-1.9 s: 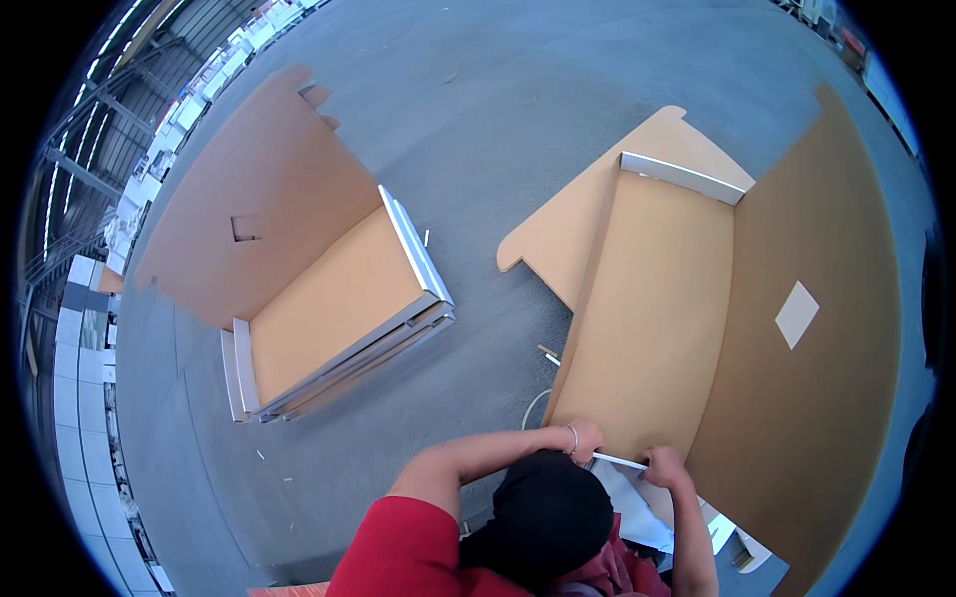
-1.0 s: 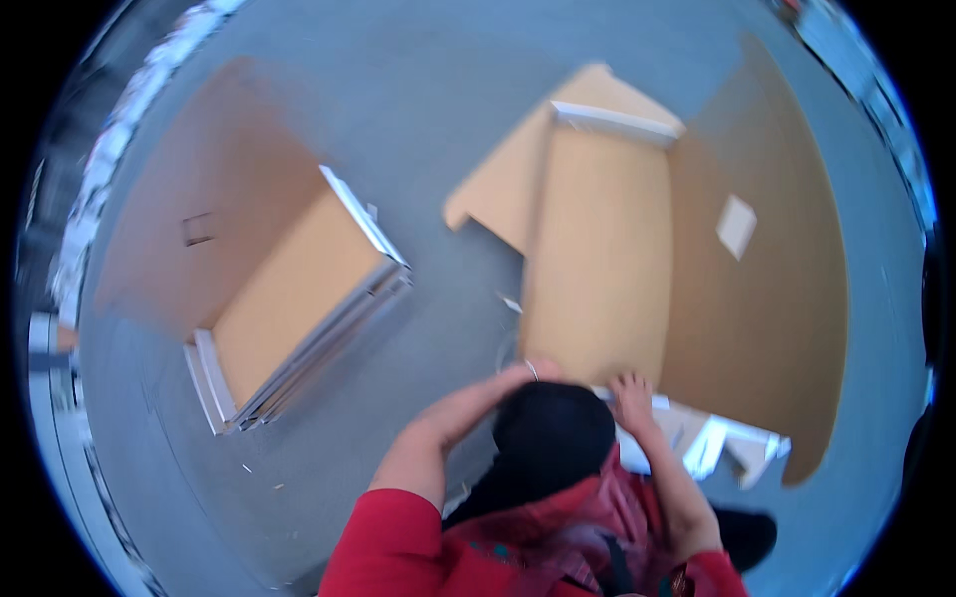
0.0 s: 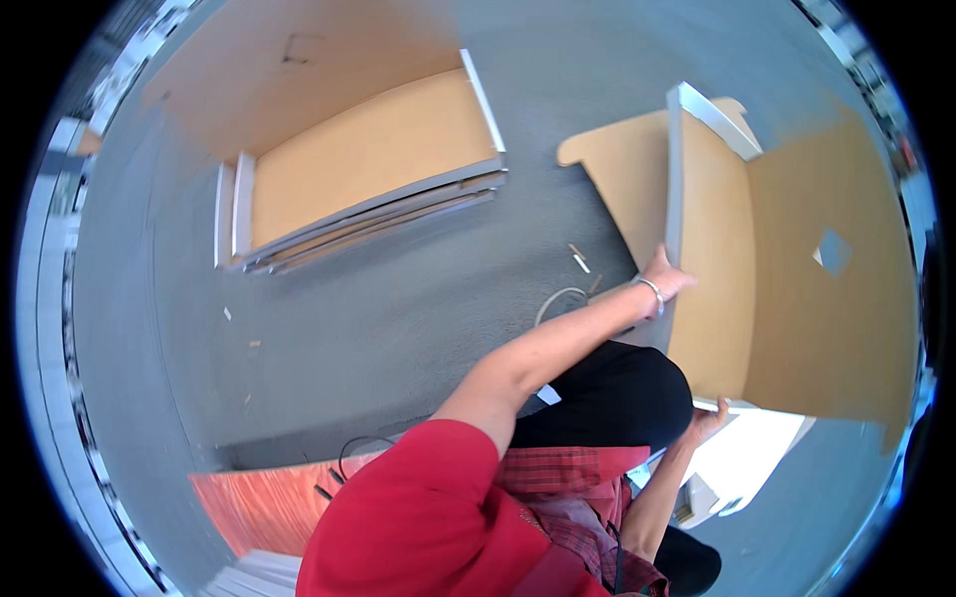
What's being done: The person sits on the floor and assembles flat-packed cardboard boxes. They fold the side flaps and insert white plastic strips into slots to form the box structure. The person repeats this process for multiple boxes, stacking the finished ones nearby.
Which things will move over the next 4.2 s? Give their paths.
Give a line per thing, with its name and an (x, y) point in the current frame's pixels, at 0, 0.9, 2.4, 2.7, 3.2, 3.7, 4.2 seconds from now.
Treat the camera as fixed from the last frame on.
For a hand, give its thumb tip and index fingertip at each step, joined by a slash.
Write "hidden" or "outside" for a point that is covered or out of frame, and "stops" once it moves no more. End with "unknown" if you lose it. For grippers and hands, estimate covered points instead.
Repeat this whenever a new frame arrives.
brown and white cardboard box: (735, 269) (312, 85) (354, 131) (349, 131) (390, 129) stops
brown and white cardboard box: (630, 179) (630, 179) (630, 179) (630, 179) (709, 315) (686, 309) (692, 312)
left hand: (692, 276)/(664, 246) (352, 184)/(341, 180) (395, 177)/(389, 174) (392, 172)/(386, 173) (548, 274)/(554, 259) (615, 294)/(604, 282) (644, 259)/(642, 264)
right hand: (722, 397)/(723, 382) (704, 265)/(708, 251) (684, 443)/(688, 447) (682, 448)/(686, 462) (686, 452)/(683, 457) (681, 447)/(675, 455) (727, 454)/(723, 446)

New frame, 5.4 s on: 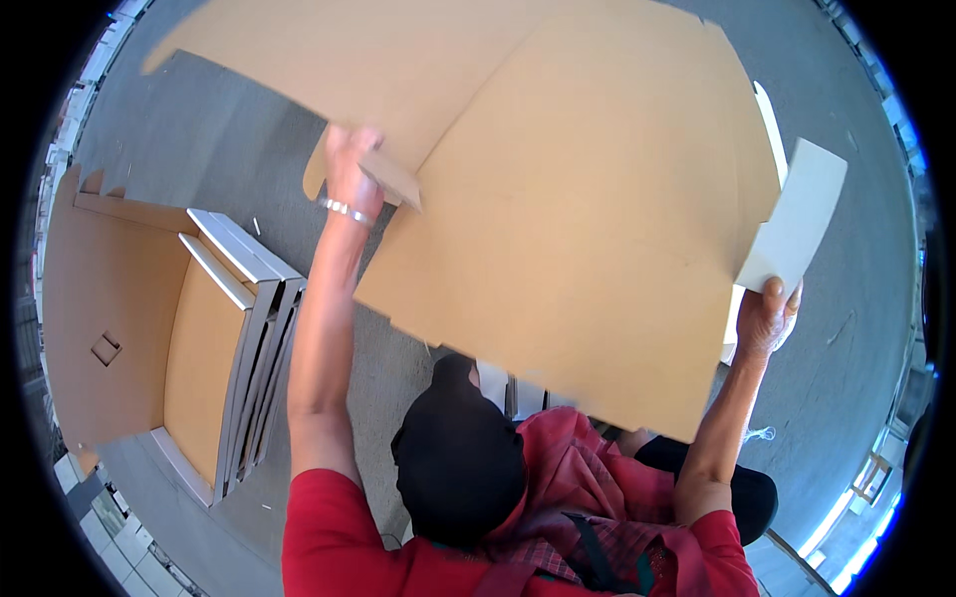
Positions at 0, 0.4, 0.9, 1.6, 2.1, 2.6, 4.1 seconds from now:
brown and white cardboard box: (545, 164) (508, 167) (499, 207) (494, 179) (501, 149) (499, 163) (499, 184)
left hand: (368, 132)/(364, 114) (361, 233)/(359, 210) (385, 228)/(409, 235) (388, 228)/(392, 248) (395, 225)/(417, 234) (409, 248)/(433, 242) (455, 306)/(466, 296)
right hand: (766, 279)/(770, 244) (690, 276)/(700, 254) (636, 291)/(650, 287) (605, 338)/(599, 288) (611, 302)/(622, 262) (627, 294)/(616, 290) (540, 333)/(534, 323)

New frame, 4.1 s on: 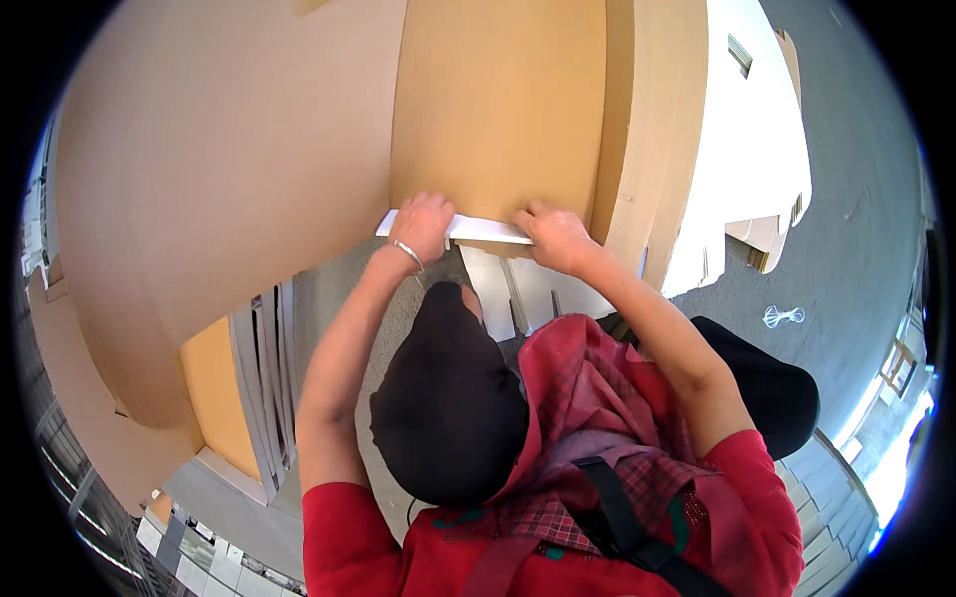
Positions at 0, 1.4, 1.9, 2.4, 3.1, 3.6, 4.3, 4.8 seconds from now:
brown and white cardboard box: (456, 90) (463, 111) (480, 88) (512, 63) (518, 63) (479, 86) (465, 82) (435, 68)
left hand: (433, 230)/(443, 216) (501, 268)/(518, 264) (459, 261)/(461, 257) (402, 202)/(427, 165) (446, 195)/(459, 170) (488, 238)/(475, 217) (390, 179)/(377, 193) (401, 241)/(400, 199)
right hand: (534, 237)/(524, 228) (595, 214)/(594, 216) (567, 241)/(560, 235) (613, 142)/(624, 107) (669, 87)/(686, 65) (622, 78)/(615, 77) (582, 89)/(585, 78) (563, 82)/(561, 72)

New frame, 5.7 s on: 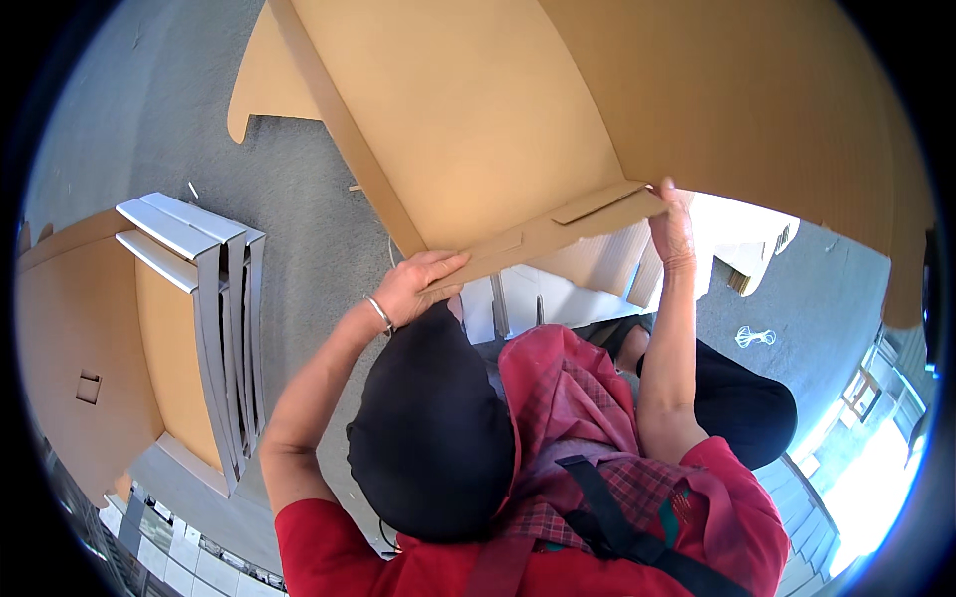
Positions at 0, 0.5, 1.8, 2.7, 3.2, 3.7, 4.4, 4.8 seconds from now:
brown and white cardboard box: (493, 90) (501, 76) (491, 86) (490, 110) (492, 108) (493, 83) (505, 112) (508, 113)
left hand: (455, 291)/(464, 255) (444, 242)/(447, 247) (480, 232)/(468, 210) (497, 292)/(517, 268) (495, 293)/(522, 259) (499, 292)/(508, 276) (504, 303)/(524, 271) (507, 308)/(529, 268)
right hand: (662, 179)/(645, 164) (621, 152)/(638, 149) (549, 200)/(559, 167) (552, 245)/(562, 220) (570, 245)/(564, 241) (603, 234)/(587, 229) (598, 241)/(586, 241) (598, 245)/(586, 244)

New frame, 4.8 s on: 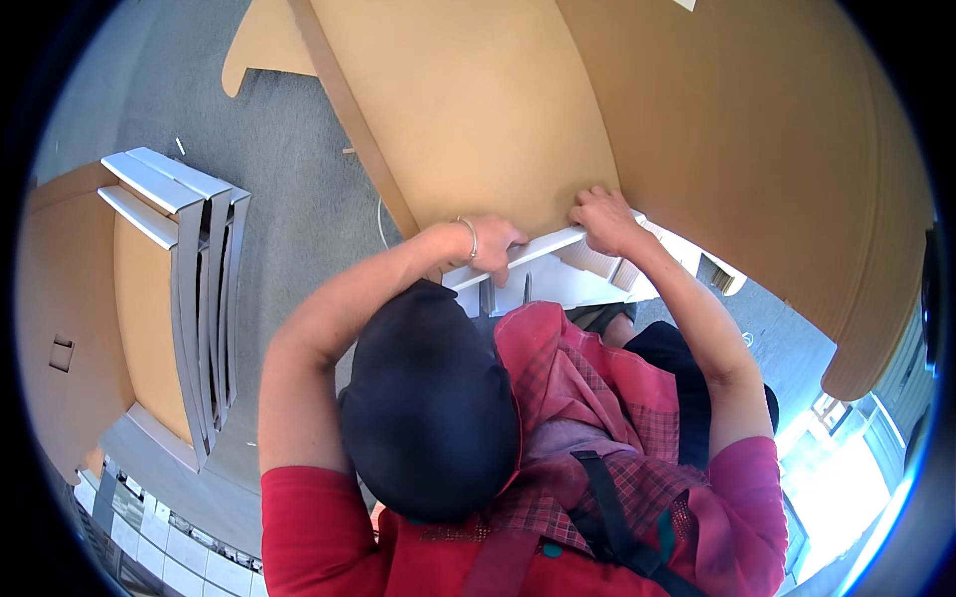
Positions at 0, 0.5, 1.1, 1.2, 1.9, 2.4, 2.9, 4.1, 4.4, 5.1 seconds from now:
brown and white cardboard box: (515, 90) (518, 98) (522, 104) (517, 108) (520, 75) outside (78, 256) (113, 299) stops
brown and white cardboard box: (272, 42) (272, 42) (272, 42) (272, 42) (272, 42) (272, 42) (272, 42) (272, 42) (561, 76) (539, 65)
left hand: (496, 283)/(521, 245) (502, 284)/(522, 247) (506, 285)/(524, 246) (510, 276)/(517, 237) (392, 113)/(386, 100) (315, 16)/outside (144, 397)/(134, 382) (174, 337)/(149, 330) (188, 251)/(170, 227) (416, 140)/(392, 124)
right hand: (592, 229)/(580, 227) (615, 225)/(600, 222) (603, 228)/(588, 225) (598, 230)/(584, 229) (526, 267)/(506, 261) (515, 223)/(481, 217) (569, 252)/(531, 218) (641, 243)/(647, 228) (639, 234)/(648, 227) (655, 230)/(655, 229)

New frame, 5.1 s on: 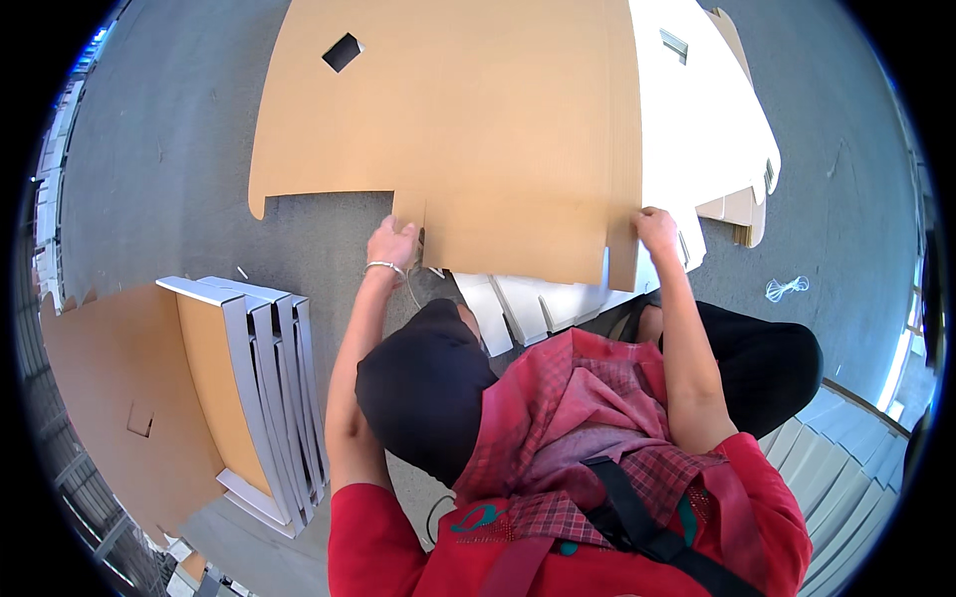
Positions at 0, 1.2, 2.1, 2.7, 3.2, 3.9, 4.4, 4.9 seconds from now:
brown and white cardboard box: (485, 127) (466, 93) (468, 96) (461, 92) (426, 100) (429, 137) (431, 142) (423, 129)
left hand: (408, 223)/(391, 218) (330, 185)/(338, 167) (355, 161)/(353, 175) (321, 141)/(352, 123) (266, 145)/(295, 124) (342, 237)/(349, 232) (367, 238)/(368, 247) (337, 209)/(347, 218)
right hand: (637, 215)/(641, 215) (674, 107)/(654, 93) (629, 129)/(631, 143) (608, 129)/(630, 133) (552, 145)/(571, 132) (547, 218)/(542, 196) (550, 257)/(530, 212) (560, 217)/(518, 194)

